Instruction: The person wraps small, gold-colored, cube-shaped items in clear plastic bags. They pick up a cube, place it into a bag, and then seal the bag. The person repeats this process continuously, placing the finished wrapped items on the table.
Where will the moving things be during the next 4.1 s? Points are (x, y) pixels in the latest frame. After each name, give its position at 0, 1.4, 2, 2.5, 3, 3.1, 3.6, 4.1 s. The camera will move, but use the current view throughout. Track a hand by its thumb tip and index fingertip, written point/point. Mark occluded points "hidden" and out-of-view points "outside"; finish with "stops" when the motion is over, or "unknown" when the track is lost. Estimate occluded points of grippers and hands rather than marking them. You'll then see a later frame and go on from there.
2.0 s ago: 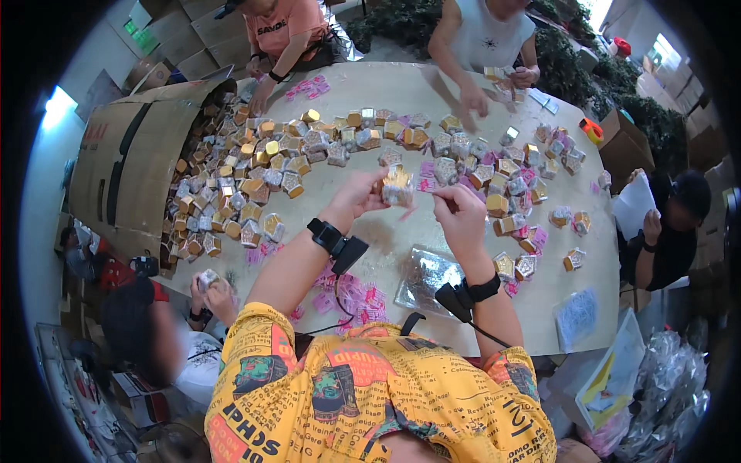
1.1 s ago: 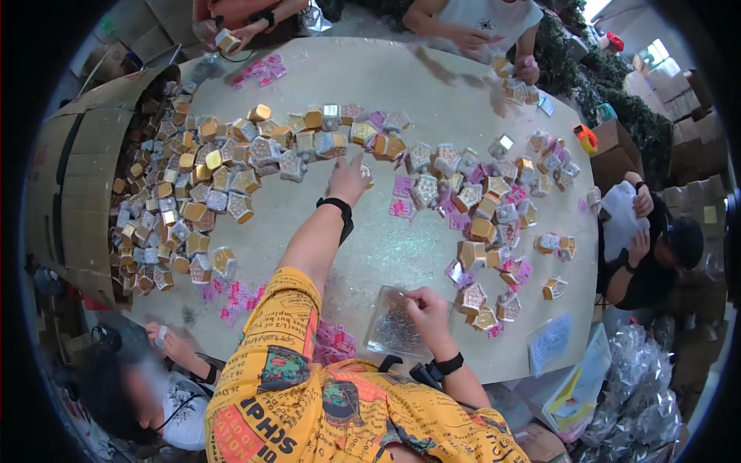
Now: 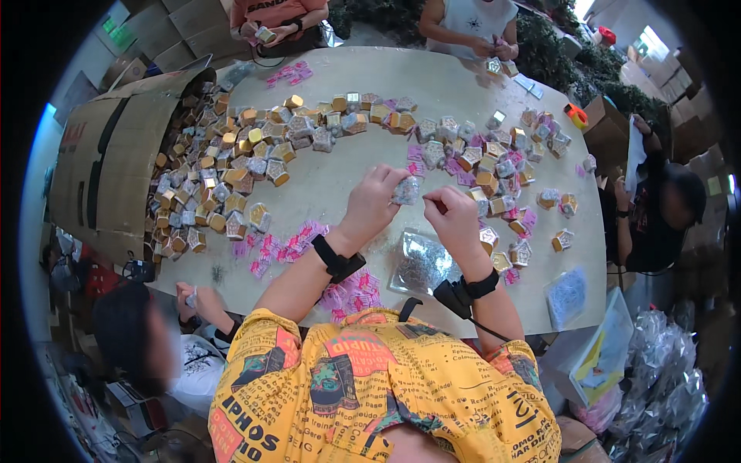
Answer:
gold house-shaped ornament: (405, 190) (415, 234) (461, 236) (484, 242) stops
pink paper tag: hidden hidden hidden hidden hidden (347, 273) (344, 246) (367, 241)
left hand: (399, 197)/(406, 175) (398, 233)/(416, 215) (355, 277)/(371, 253) (348, 277)/(351, 271) (348, 267)/(345, 265) (350, 266)/(347, 265) (348, 233)/(348, 233) (364, 232)/(372, 229)
right hand: (429, 204)/(431, 199) (426, 230)/(428, 229) (456, 243)/(459, 235) (427, 281)/(427, 278) (447, 274)/(444, 266) (443, 271)/(440, 265) (384, 243)/(383, 240) (380, 227)/(376, 222)

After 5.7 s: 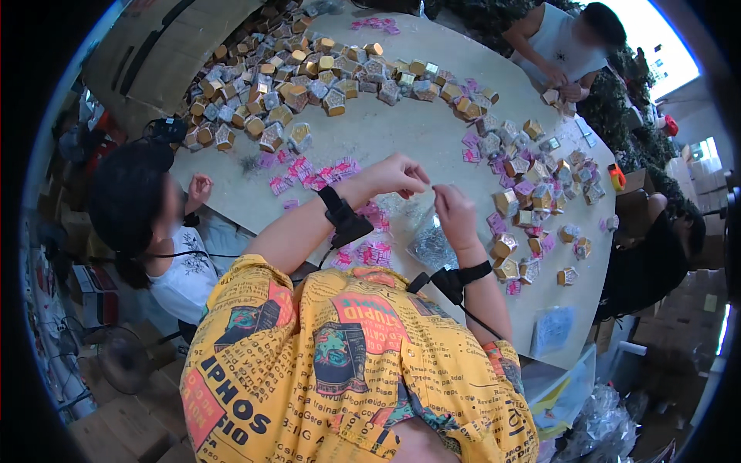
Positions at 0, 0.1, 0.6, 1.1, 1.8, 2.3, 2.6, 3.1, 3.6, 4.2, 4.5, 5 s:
gold house-shaped ornament: hidden hidden hidden hidden hidden hidden (425, 91) (429, 100) (452, 135) (453, 149) stops
pink paper tag: (426, 194) (435, 204) (450, 214) (425, 214) (447, 200) hidden hidden hidden hidden hidden hidden hidden
left hand: (421, 193)/(425, 185) (422, 197)/(429, 184) (417, 184)/(419, 183) (418, 197)/(429, 190) (413, 199)/(412, 203) (419, 130)/(417, 130) (416, 91)/(421, 82) (429, 100)/(428, 89) (448, 125)/(451, 132) (448, 138)/(454, 145) (450, 141)/(455, 147) (451, 144)/(453, 150)
right hand: (439, 192)/(436, 188) (449, 189)/(443, 187) (465, 193)/(458, 190) (428, 202)/(421, 204) (426, 213)/(425, 207) (444, 194)/(444, 192) (432, 200)/(432, 198) (443, 181)/(442, 180) (489, 168)/(489, 165) (478, 175)/(480, 171) stops

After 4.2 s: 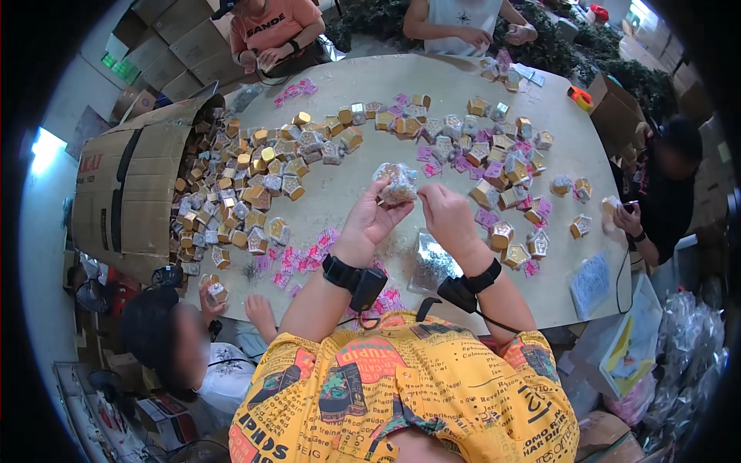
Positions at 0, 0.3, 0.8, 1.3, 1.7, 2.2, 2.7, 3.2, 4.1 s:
gold house-shaped ornament: (396, 184) (397, 186) (395, 187) (403, 191) (405, 202) (408, 202) (410, 206) (416, 210) hidden
left hand: (385, 178)/(396, 179) (388, 180)/(397, 180) (390, 182)/(397, 184) (393, 185)/(404, 188) (396, 192)/(407, 198) (397, 192)/(407, 198) (400, 195)/(410, 201) (410, 202)/(418, 206) (366, 273)/(360, 265)
right hand: (425, 199)/(424, 194) (427, 201)/(426, 196) (426, 203)/(425, 198) (426, 208)/(428, 205) (423, 209)/(428, 205) (423, 219)/(429, 218) (433, 222)/(432, 219) (431, 223)/(439, 224) (440, 270)/(440, 264)

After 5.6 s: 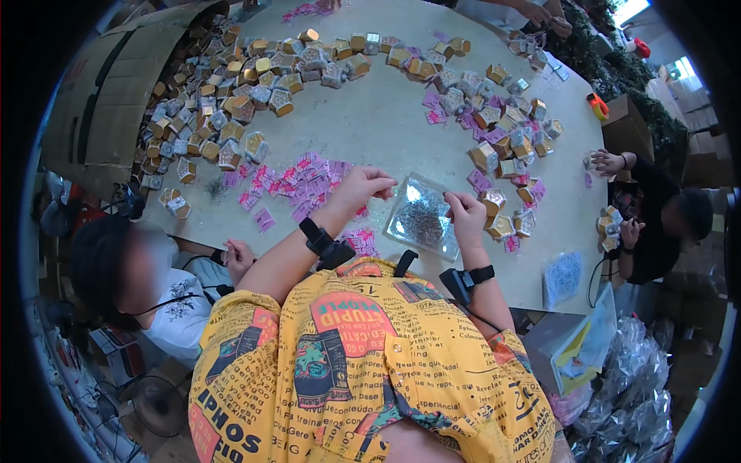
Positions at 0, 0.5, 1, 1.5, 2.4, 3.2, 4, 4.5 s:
gold house-shaped ornament: (357, 67) (357, 67) (357, 67) (357, 67) (357, 67) (331, 92) (368, 114) (369, 125)
pink paper tag: (383, 191) (415, 201) (420, 198) (416, 197) (414, 209) (411, 181) hidden hidden
left hand: (392, 182)/(394, 185) (420, 190)/(431, 191) (413, 188)/(412, 183) (408, 187)/(410, 184) (403, 194)/(399, 190) (355, 107)/(355, 103) (357, 108)/(370, 113) (361, 113)/(375, 119)
right hand: (447, 196)/(444, 198) (444, 191)/(438, 193) (429, 188)/(423, 188) (429, 183)/(422, 181) (413, 198)/(411, 198) (419, 184)/(420, 182) (408, 143)/(408, 141) (409, 147)/(409, 143)

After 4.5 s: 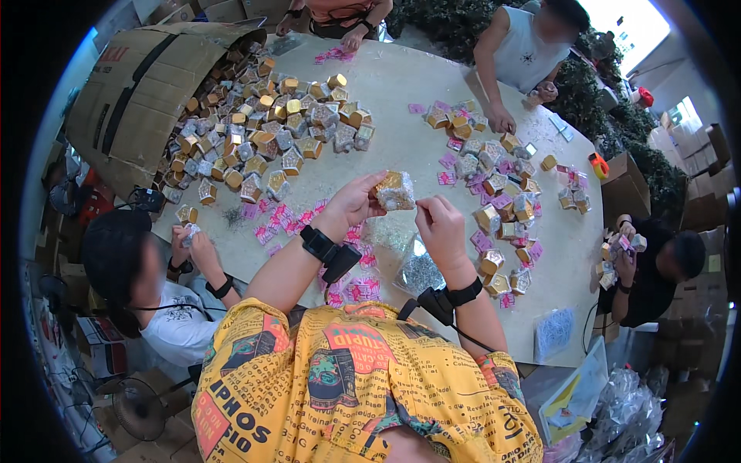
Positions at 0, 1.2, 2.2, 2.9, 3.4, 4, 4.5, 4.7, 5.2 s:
gold house-shaped ornament: (395, 191) (422, 217) (514, 268) hidden hidden hidden hidden hidden hidden
pink paper tag: hidden hidden hidden hidden hidden hidden hidden (368, 256) (375, 238)
left hand: (381, 171)/(393, 177) (394, 198)/(402, 207) (348, 256)/(344, 252) (354, 270)/(354, 264) (381, 264)/(377, 256) (372, 253)/(370, 249) (358, 264)/(368, 253) (360, 267)/(368, 255) (379, 250)/(381, 242)
right hand: (422, 209)/(423, 205) (417, 233)/(423, 229) (493, 262)/(511, 269) (429, 285)/(429, 281) (441, 279)/(442, 271) (432, 264)/(434, 254) (425, 265)/(427, 258) (418, 263)/(418, 255) (417, 250)/(416, 244)

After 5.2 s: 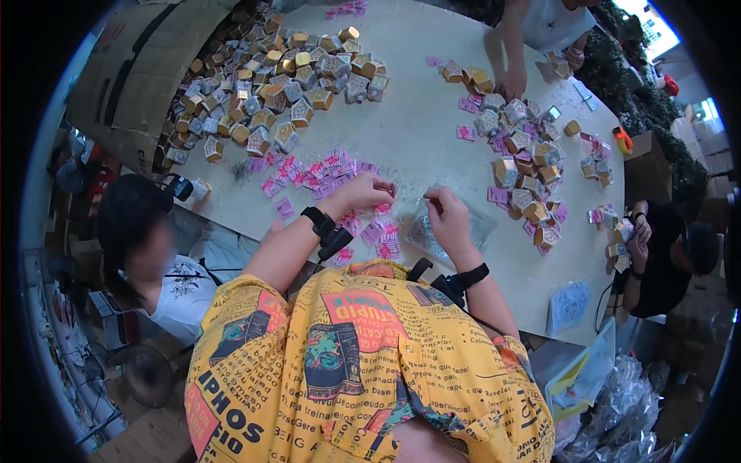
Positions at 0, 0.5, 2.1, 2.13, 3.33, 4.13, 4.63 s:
gold house-shaped ornament: (377, 88) (377, 88) (377, 88) (377, 88) (405, 116) (459, 147) (458, 152)
pink paper tag: (388, 190) (401, 202) (420, 192) (420, 192) hidden hidden hidden
left hand: (391, 203)/(394, 194) (399, 185)/(400, 177) (417, 182)/(415, 181) (416, 183)/(415, 183) (408, 110)/(399, 98) (449, 132)/(454, 138) (451, 140)/(448, 144)
right hand: (432, 204)/(431, 197) (420, 206)/(421, 199) (429, 187)/(428, 184) (430, 187)/(428, 184) (446, 197)/(450, 198) (483, 175)/(486, 174) (478, 186)/(484, 187)

